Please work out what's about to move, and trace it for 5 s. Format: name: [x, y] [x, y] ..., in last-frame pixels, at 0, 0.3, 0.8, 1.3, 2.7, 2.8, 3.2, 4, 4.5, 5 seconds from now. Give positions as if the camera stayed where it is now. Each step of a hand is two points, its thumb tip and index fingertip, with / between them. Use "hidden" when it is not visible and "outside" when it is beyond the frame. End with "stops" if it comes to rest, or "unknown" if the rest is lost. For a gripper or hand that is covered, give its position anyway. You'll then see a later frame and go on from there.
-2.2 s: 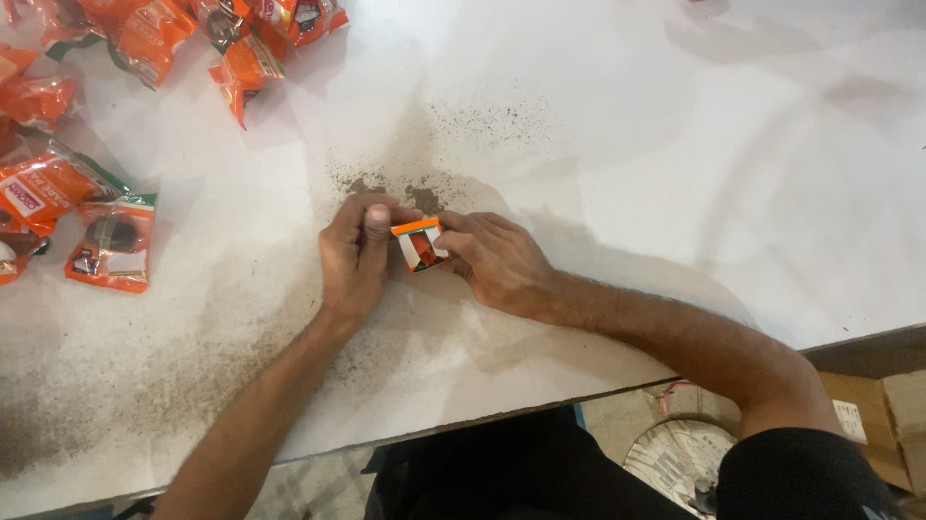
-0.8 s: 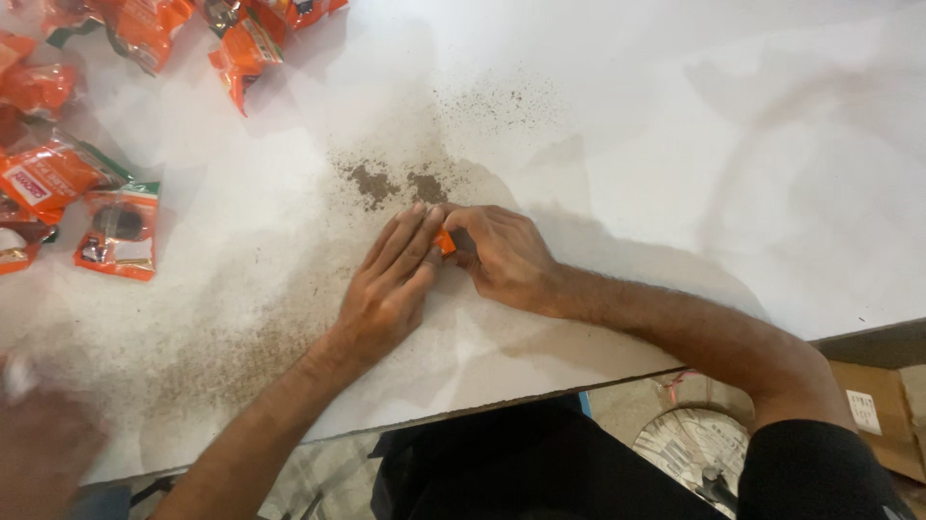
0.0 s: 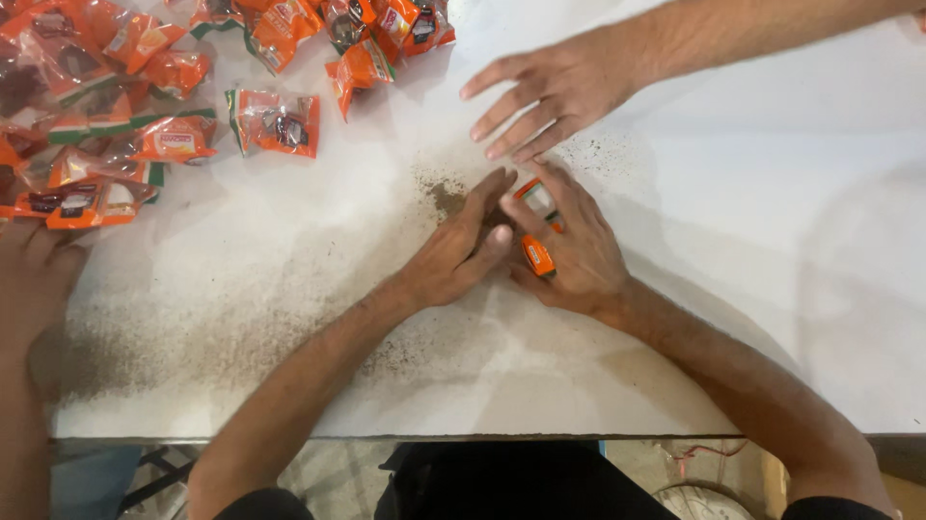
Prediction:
small orange carton: [538, 251] [590, 193] hidden hidden hidden hidden hidden hidden hidden hidden
bunch of small orange cartons: hidden hidden hidden outside [309, 211] [325, 213] [571, 164] hidden hidden hidden
heap of orange plastic packets: hidden hidden hidden hidden hidden hidden hidden [296, 140] [400, 21] [472, 1]
left hand: [494, 225]/[483, 170] [428, 223]/[421, 186] outside outside [303, 301]/[214, 173] [334, 281]/[291, 152] [583, 219]/[575, 127] [264, 309]/[115, 259] [391, 94]/outside [29, 201]/outside
right hand: [519, 262]/[512, 206] [561, 186]/[567, 149] [540, 266]/[550, 177] [558, 237]/[565, 164] [354, 287]/[299, 168] [348, 294]/[290, 174] [571, 214]/[564, 133] [397, 362]/[355, 300] [387, 138]/[384, 70] [444, 164]/[449, 91]

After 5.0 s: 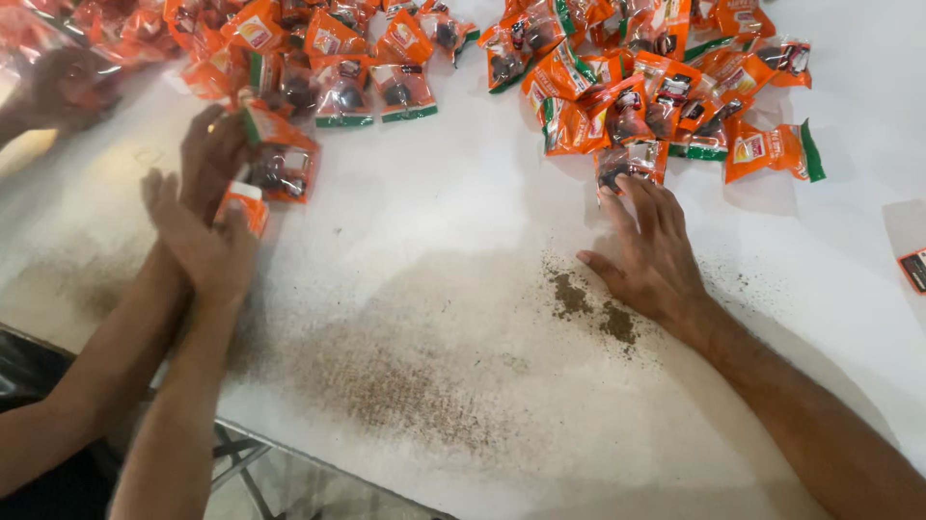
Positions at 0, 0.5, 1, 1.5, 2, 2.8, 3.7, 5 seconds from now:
bunch of orange plastic packets: [326, 65] [326, 65] [426, 45] [498, 90] [456, 134] [493, 136] hidden hidden
small orange carton: hidden hidden hidden hidden hidden [414, 173] [670, 361] [683, 376]
left hand: [234, 196]/[164, 173] [238, 51]/[169, 26] [423, 25]/outside [280, 97]/[249, 54] [383, 53]/[395, 62] [411, 198]/[386, 169] [562, 194]/[520, 103] [637, 400]/[680, 372]
right hand: [579, 256]/[607, 193] [583, 264]/[605, 203] [580, 262]/[602, 199] [576, 262]/[599, 199] [574, 256]/[595, 192] [554, 334]/[572, 270] [666, 395]/[697, 340] [666, 406]/[693, 360]

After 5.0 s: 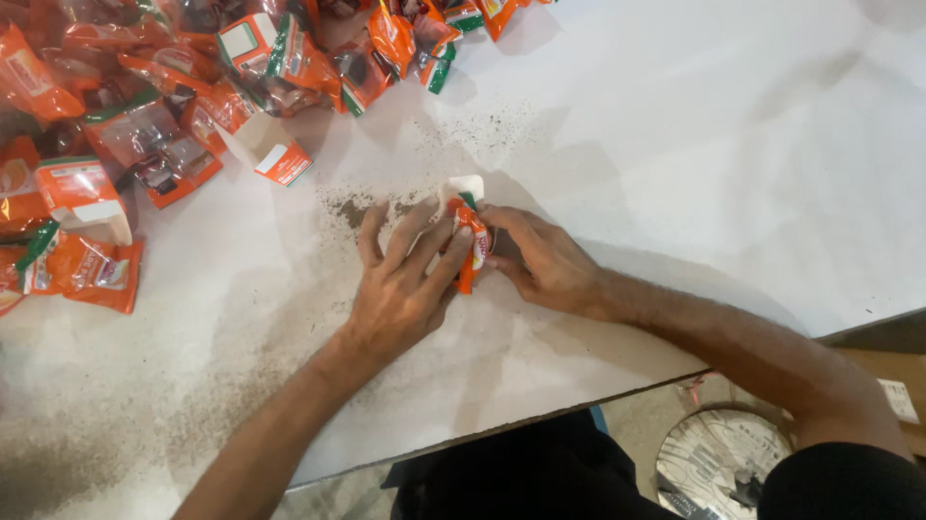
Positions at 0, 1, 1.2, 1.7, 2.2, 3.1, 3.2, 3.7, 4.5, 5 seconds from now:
small orange carton: [470, 231] [461, 225] [465, 236] [480, 239] [477, 233] [585, 91] [585, 91] [585, 91] hidden hidden
orange and green plastic packet: [469, 243] [463, 223] [465, 239] hidden hidden hidden hidden hidden hidden hidden
small orange carton: [271, 150] [271, 150] [271, 150] [271, 150] [271, 150] [489, 181] [492, 201] [524, 205] [482, 234] [463, 225]
orange and green plastic packet: hidden hidden hidden hidden hidden hidden hidden [383, 119] [479, 235] [457, 220]
left hand: [460, 272]/[468, 230] [470, 235]/[465, 205] [447, 246]/[466, 219] [486, 268]/[482, 229] [465, 268]/[466, 261] [475, 177]/[489, 149] [480, 199]/[488, 175] [390, 151]/[374, 105] [468, 237]/[464, 221] [462, 227]/[461, 212]
right hand: [490, 262]/[483, 213] [493, 270]/[473, 216] [491, 260]/[468, 224] [499, 260]/[503, 214] [497, 262]/[489, 246] [507, 243]/[503, 155] [502, 223]/[503, 155] [517, 238]/[526, 167] [482, 270]/[480, 212] [487, 262]/[469, 220]

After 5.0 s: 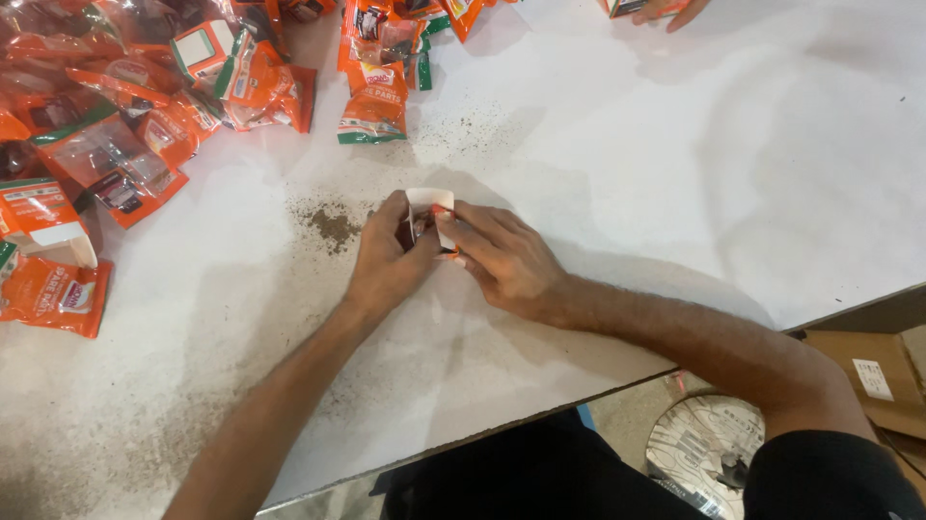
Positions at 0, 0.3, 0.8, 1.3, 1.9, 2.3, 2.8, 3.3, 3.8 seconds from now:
small orange carton: [434, 228] [434, 232] [441, 241] [486, 178] outside hidden hidden hidden hidden
orange and green plastic packet: [430, 222] [436, 240] hidden hidden hidden hidden hidden hidden hidden
small orange carton: [204, 52] [204, 52] [204, 52] [204, 52] [244, 61] [480, 195] [458, 226] [449, 226] [439, 225]
orange and green plastic packet: [375, 104] [375, 104] [375, 104] [375, 104] [375, 104] [377, 86] [393, 230] [446, 224] [434, 219]
left hand: [435, 230]/[434, 215] [434, 226]/[437, 216] [445, 260]/[435, 239] [414, 252]/[414, 220] [258, 100]/[209, 49] [414, 114]/[370, 60] [416, 246]/[378, 233] [444, 244]/[436, 238] [432, 220]/[426, 211]
right hand: [462, 264]/[441, 223] [460, 266]/[442, 227] [463, 265]/[456, 217] [495, 213]/[484, 173] [473, 232]/[466, 177] [464, 234]/[474, 168] [462, 258]/[466, 199] [458, 266]/[456, 202] [459, 261]/[446, 210]

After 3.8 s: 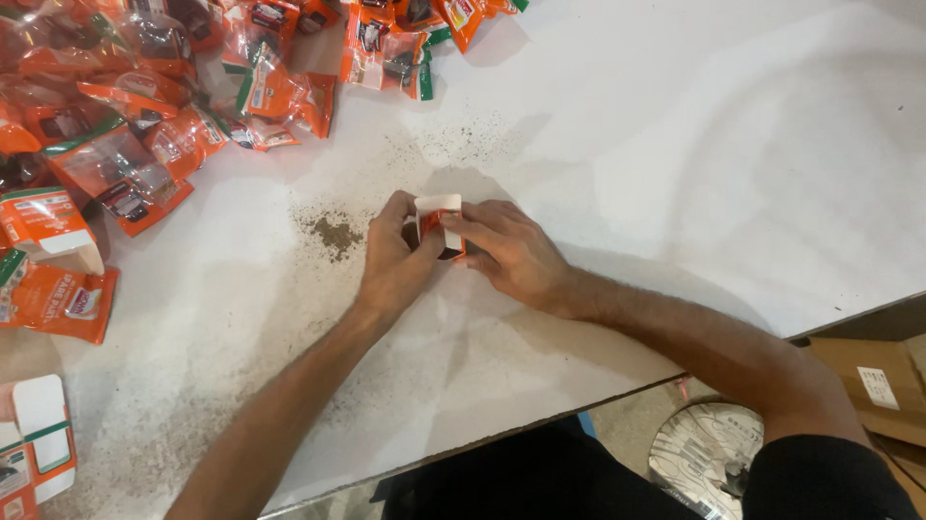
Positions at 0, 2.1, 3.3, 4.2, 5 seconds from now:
small orange carton: [441, 231] [628, 7] stops
left hand: [434, 226]/[428, 217] outside [455, 245]/[447, 213] [430, 219]/[438, 206] [463, 248]/[458, 231]
right hand: [461, 267]/[448, 216] [499, 206]/[527, 126] [464, 257]/[459, 199] [464, 247]/[448, 205] [471, 238]/[470, 205]

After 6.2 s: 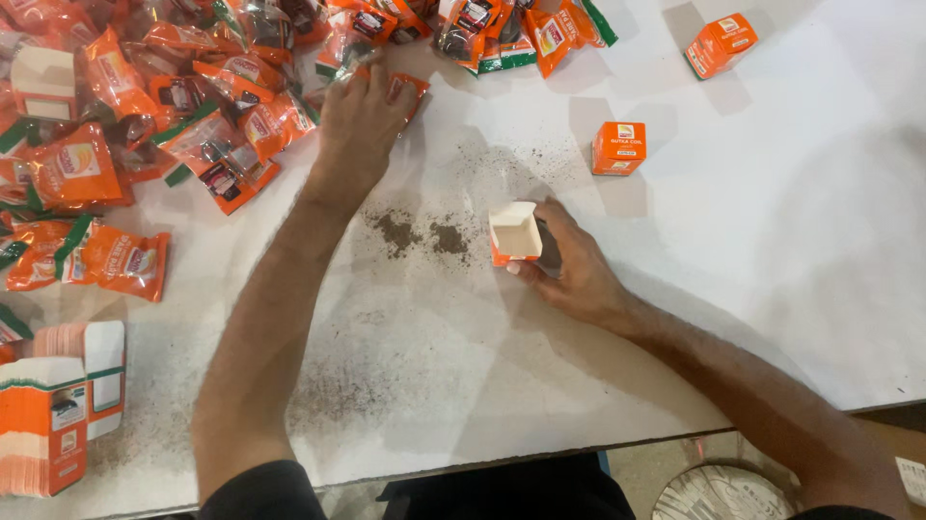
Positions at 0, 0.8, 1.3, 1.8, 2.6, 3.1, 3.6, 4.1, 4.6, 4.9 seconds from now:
small orange carton: [619, 149] [619, 149] [619, 149] [619, 149] [619, 149] [618, 143] [603, 65] stops
small orange carton: [515, 235] [514, 240] [508, 250] [493, 249] [505, 253] [573, 154] [636, 139] stops
orange and green plastic packet: [398, 98] [513, 233] [513, 260] hidden hidden hidden hidden hidden hidden hidden
small orange carton: hidden hidden hidden hidden hidden hidden hidden [500, 233] [517, 252] [507, 247]
orange and green plastic packet: hidden [369, 156] [369, 156] [369, 156] [369, 156] [369, 156] [369, 156] [382, 155] [509, 238] [509, 249]
left hand: [378, 126]/[400, 82] [499, 269]/[506, 229] [505, 265]/[499, 239] [492, 241]/[493, 232] [506, 275]/[502, 252] [353, 186]/[347, 159] [375, 201]/[359, 153] [402, 159]/[392, 138] [496, 260]/[499, 231] [502, 245]/[502, 237]
right hand: [510, 264]/[518, 208] [504, 278]/[515, 239] [502, 289]/[512, 230] [507, 283]/[506, 240] [507, 277]/[530, 235] [560, 214]/[569, 175] [498, 292]/[506, 215] [511, 266]/[513, 204] [527, 270]/[509, 218] [510, 268]/[511, 214]

